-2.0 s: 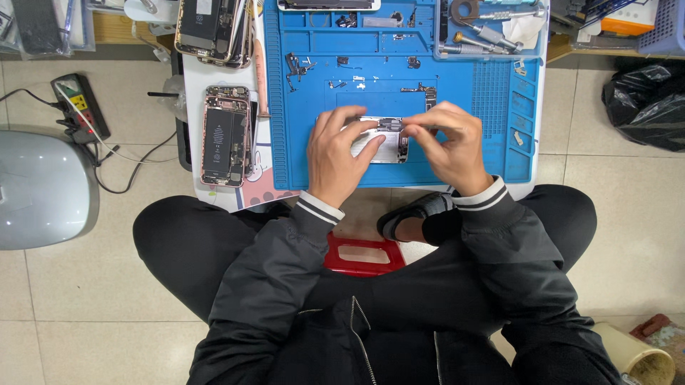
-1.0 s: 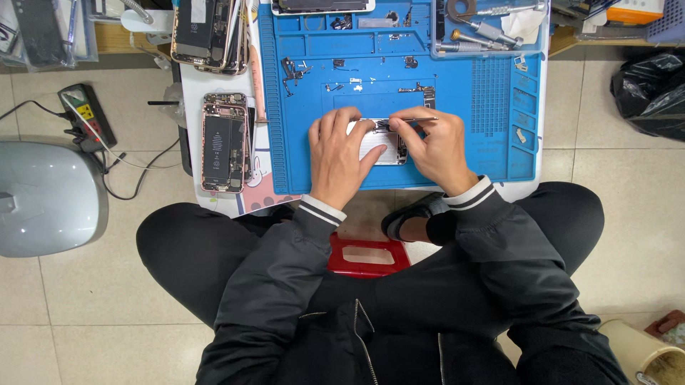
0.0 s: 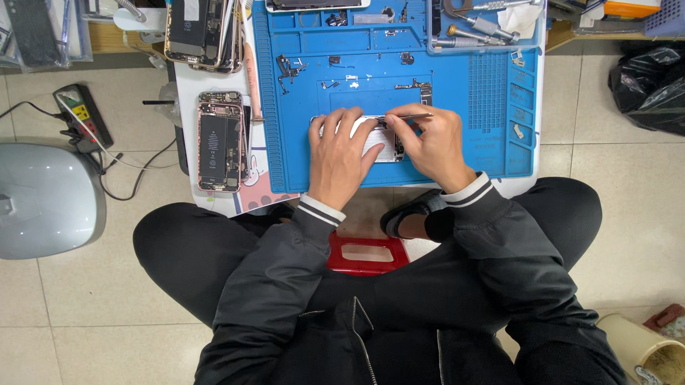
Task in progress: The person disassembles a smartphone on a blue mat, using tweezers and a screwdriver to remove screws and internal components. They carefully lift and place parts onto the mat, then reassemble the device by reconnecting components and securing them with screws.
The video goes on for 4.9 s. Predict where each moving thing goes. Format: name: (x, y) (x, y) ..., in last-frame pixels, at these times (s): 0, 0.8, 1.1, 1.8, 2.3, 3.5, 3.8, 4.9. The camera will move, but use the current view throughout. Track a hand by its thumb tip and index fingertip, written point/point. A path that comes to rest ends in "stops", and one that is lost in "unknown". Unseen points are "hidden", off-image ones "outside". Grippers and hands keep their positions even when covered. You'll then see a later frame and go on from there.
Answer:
metal tweezers: (406, 117) (410, 120) (478, 140) (482, 143) (454, 168) stops
silver precision screwdriver: (485, 27) (485, 27) (485, 27) (485, 27) (485, 27) (485, 27) (485, 27) (463, 95)
left hand: (382, 143)/(373, 123) (385, 145)/(377, 123) (387, 146)/(378, 125) (414, 151)/(399, 116) (420, 178)/(408, 140) (394, 167)/(376, 128) (396, 166)/(378, 125) (391, 163)/(381, 124)
right hand: (393, 113)/(388, 116) (393, 118)/(389, 118) (455, 119)/(448, 114) (445, 155)/(475, 131) (569, 274)/(615, 255) (587, 201)/(605, 189) (523, 65)/(528, 55) (446, 99)/(443, 89)

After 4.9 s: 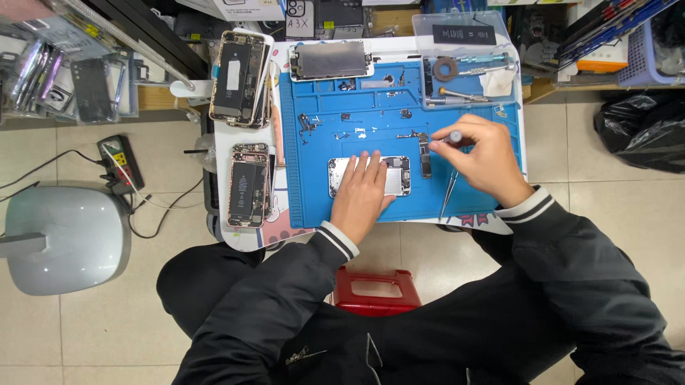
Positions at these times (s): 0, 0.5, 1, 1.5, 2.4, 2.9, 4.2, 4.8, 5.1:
silver precision screwdriver: (449, 140) (406, 128) (392, 135) (388, 138) (377, 141) (366, 147) (367, 146) stops
right hand: (436, 144)/(432, 136) (406, 140)/(407, 142) (391, 150)/(388, 146) (389, 153)/(385, 148) (377, 156)/(383, 151) (376, 148)/(385, 149) (377, 147)/(380, 144) (378, 148)/(386, 149) (377, 147)/(385, 148)

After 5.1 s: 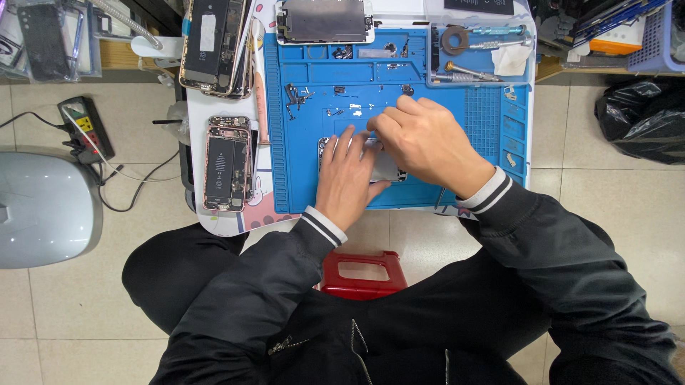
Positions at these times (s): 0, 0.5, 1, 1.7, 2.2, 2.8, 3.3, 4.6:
right hand: (375, 130)/(384, 131) (379, 129)/(378, 119) (378, 130)/(385, 129) (379, 125)/(383, 128) (373, 143)/(392, 137) (382, 130)/(378, 125) stops

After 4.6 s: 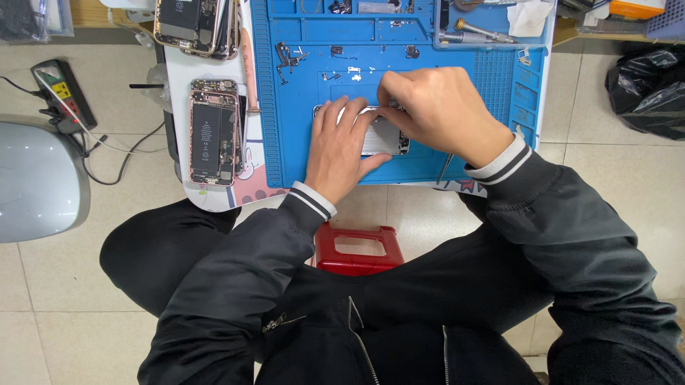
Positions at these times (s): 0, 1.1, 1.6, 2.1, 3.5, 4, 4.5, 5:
silver precision screwdriver: (392, 106) hidden hidden hidden (505, 18) (493, 28) stops
right hand: (382, 100)/(395, 100) (383, 89)/(396, 93) (387, 93)/(392, 88) (376, 88)/(384, 94) (515, 20)/(515, 9) (444, 83)/(446, 67) (392, 110)/(393, 108) (386, 108)/(393, 109)

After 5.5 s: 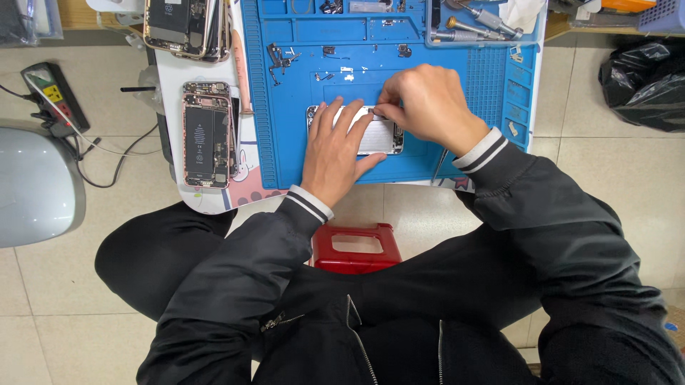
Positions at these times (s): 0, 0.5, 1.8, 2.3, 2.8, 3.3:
silver phone housing: (355, 129) (355, 129) (355, 129) (355, 129) (343, 141) (367, 124)
left hand: (385, 154)/(371, 114) (384, 152)/(371, 116) (384, 153)/(370, 124) (373, 158)/(363, 114) (344, 168)/(331, 120) (346, 177)/(304, 98)
right hand: (382, 105)/(389, 107) (387, 103)/(387, 108) (379, 113)/(394, 110) (381, 103)/(391, 116) (378, 131)/(384, 118) (396, 165)/(394, 155)

